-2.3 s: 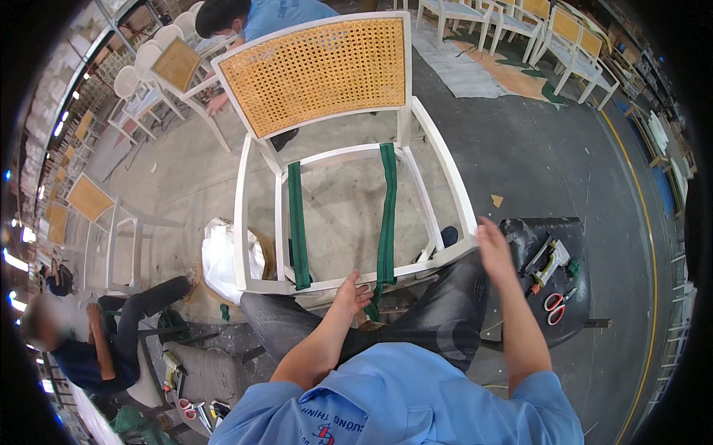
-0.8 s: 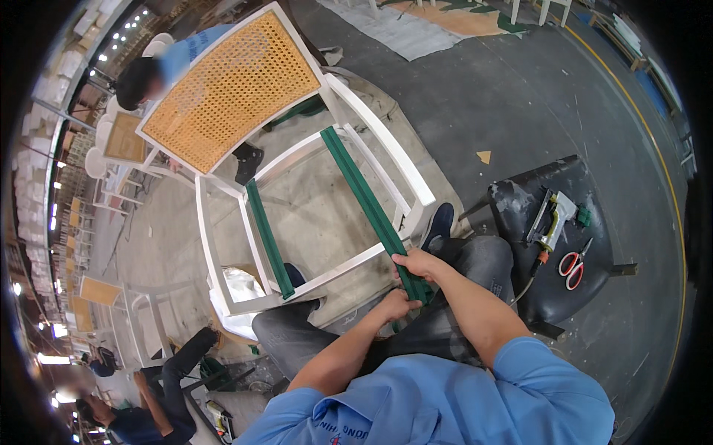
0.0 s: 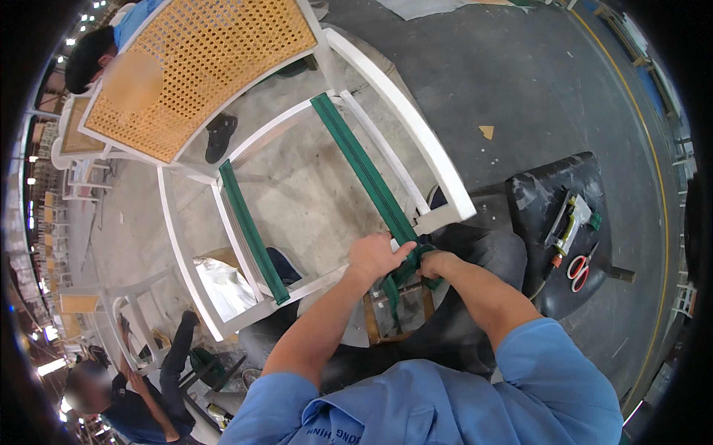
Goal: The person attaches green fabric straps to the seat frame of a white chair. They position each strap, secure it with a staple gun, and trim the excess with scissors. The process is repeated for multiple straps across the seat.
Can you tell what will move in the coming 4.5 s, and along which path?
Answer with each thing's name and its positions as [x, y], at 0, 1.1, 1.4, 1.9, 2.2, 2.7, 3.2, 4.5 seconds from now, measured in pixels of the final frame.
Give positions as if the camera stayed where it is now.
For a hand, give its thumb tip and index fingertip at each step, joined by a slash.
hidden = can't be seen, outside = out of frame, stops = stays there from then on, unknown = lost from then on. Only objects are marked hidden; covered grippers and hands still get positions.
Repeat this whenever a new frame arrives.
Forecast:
green webbing strap: [365, 172] [363, 169] [359, 171] [356, 177] [353, 185] [354, 189] [346, 189] [363, 174]
left hand: [413, 245]/[392, 243] [411, 245]/[385, 245] [411, 247]/[389, 245] [409, 252]/[391, 246] [409, 258]/[390, 252] [405, 260]/[392, 252] [400, 246]/[401, 257] [390, 196]/[404, 205]
right hand: [416, 276]/[423, 270] [422, 226]/[408, 217] [420, 219]/[409, 211] [419, 234]/[408, 226] [418, 243]/[408, 236] [421, 246]/[410, 238] [411, 239]/[401, 233] [572, 222]/[581, 231]

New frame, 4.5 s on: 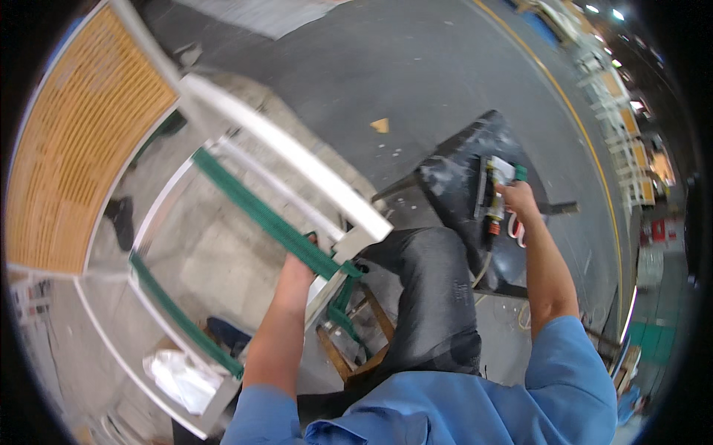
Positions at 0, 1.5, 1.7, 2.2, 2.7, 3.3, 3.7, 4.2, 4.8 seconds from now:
green webbing strap: [267, 217] [278, 196] [279, 198] [279, 196] [274, 197] [268, 205] [265, 218] [258, 206] [257, 204]
pneumatic staple gun: [496, 187] [380, 267] [380, 266] [369, 272] [397, 270] [411, 277] [395, 280] [367, 266] [363, 267]
left hand: [301, 230]/[318, 233] [317, 210]/[325, 214] [317, 210]/[327, 214] [320, 211]/[329, 215] [327, 224]/[332, 232] [354, 277]/[332, 264] [337, 285]/[344, 282] [306, 246]/[317, 245] [305, 245]/[318, 245]
right hand: [496, 185]/[507, 190] [357, 281]/[363, 269] [357, 281]/[363, 270] [350, 290]/[354, 276] [378, 288]/[380, 274] [397, 294]/[399, 286] [370, 285]/[373, 279] [346, 273]/[355, 268] [345, 277]/[353, 268]

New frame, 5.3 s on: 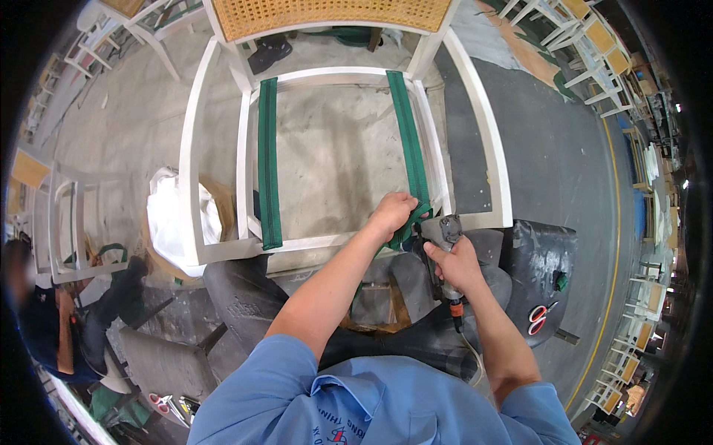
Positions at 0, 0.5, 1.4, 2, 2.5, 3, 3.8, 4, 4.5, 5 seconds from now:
green webbing strap: [410, 145] [415, 150] [423, 152] [437, 162] [441, 165] [440, 167] [432, 177] stops
green webbing strap: hidden hidden hidden hidden hidden hidden [393, 240] [342, 225] [349, 251] [357, 270]
pneumatic staple gun: [441, 247] [550, 288] [541, 286] stops
red and white scissors: [539, 317] [539, 317] [539, 315] [535, 321] [459, 253] [457, 249] [442, 267] [482, 310] [535, 324] [529, 322]
left hand: [416, 199]/[423, 207] [413, 210]/[409, 208] [405, 215]/[402, 211] [401, 204]/[404, 207] [411, 212]/[413, 214] [411, 213]/[413, 215] [393, 205]/[397, 203] [338, 204]/[333, 193] [347, 224]/[336, 214] [352, 251]/[343, 246]
right hand: [425, 246]/[431, 246] [556, 273]/[551, 270] [532, 311]/[541, 311] [518, 321]/[539, 296] [449, 261]/[460, 241] [450, 254]/[453, 234] [433, 272]/[438, 252] [468, 314]/[482, 295] [528, 319]/[536, 318] [528, 318]/[541, 314]

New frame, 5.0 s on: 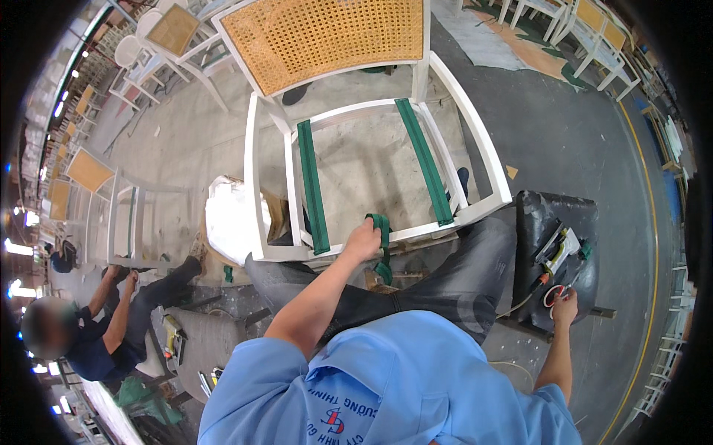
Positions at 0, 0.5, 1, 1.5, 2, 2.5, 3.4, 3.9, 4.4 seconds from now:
green webbing strap: [383, 245] [373, 211] [367, 204] [413, 211] [346, 175] [413, 222] [366, 216] [375, 206] [376, 209]
left hand: [377, 226]/[371, 226] [360, 180]/[371, 169] [352, 179]/[358, 164] [395, 261]/[397, 243] [308, 203]/[319, 187] [402, 294]/[403, 292] [349, 178]/[360, 176] [365, 202]/[369, 195] [358, 181]/[361, 184]
right hand: [557, 292]/[571, 287] [516, 238]/[517, 227] [380, 253]/[375, 246] [436, 153]/[425, 149] [429, 185]/[414, 195] [415, 144]/[397, 152] [371, 258]/[369, 262] [377, 184]/[374, 189] [384, 180]/[383, 175]

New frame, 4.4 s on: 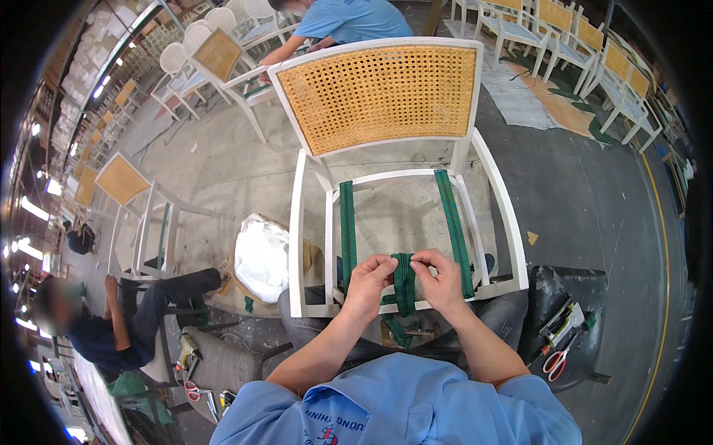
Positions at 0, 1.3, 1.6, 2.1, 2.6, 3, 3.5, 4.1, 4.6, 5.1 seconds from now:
green webbing strap: [404, 287] [402, 253] stops
pneumatic staple gun: [563, 323] [563, 323] [563, 323] [563, 323] [563, 323] [567, 326] [569, 325] [574, 250] [417, 185] [410, 182]
left hand: [392, 259]/[394, 261] [387, 203]/[383, 196] [391, 201]/[389, 184] [394, 199]/[392, 183] [395, 195]/[391, 177] stops
right hand: [415, 262]/[415, 258] [399, 186]/[399, 185] [396, 175]/[397, 177] [406, 174]/[408, 173] [502, 322]/[501, 323] [567, 328]/[571, 336] [565, 328]/[569, 328] [577, 234]/[574, 238] [400, 172]/[406, 177] [395, 169]/[401, 174]

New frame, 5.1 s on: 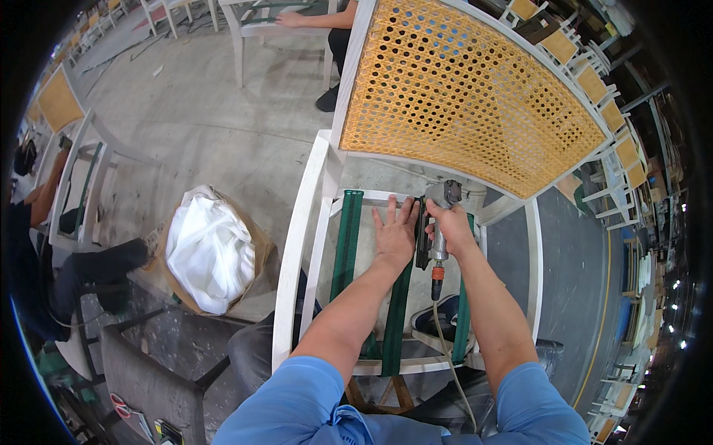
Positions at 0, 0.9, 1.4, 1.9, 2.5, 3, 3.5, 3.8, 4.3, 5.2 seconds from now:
green webbing strap: [399, 295] [401, 297] [403, 292] [403, 292] [403, 292] [403, 291] [414, 292] [414, 291] [400, 305] [402, 305]
pneumatic staple gun: [437, 220] [435, 220] [435, 219] [433, 218] [431, 221] [438, 222] [553, 332] hidden hidden hidden
left hand: [411, 227]/[417, 199] [413, 225]/[408, 204] [407, 217]/[403, 218] [406, 218]/[402, 219] [406, 219]/[403, 220] [405, 218]/[402, 220] [424, 254]/[425, 255] [420, 324]/[423, 322] [398, 362]/[403, 359] [392, 358]/[395, 350]
right hand: [428, 199]/[429, 206] [425, 201]/[427, 207] [424, 200]/[427, 206] [423, 201]/[425, 208] [419, 204]/[421, 211] [426, 205]/[429, 211] [559, 320]/[550, 317] [549, 334]/[548, 323] [527, 340]/[531, 326] [527, 337]/[534, 326]

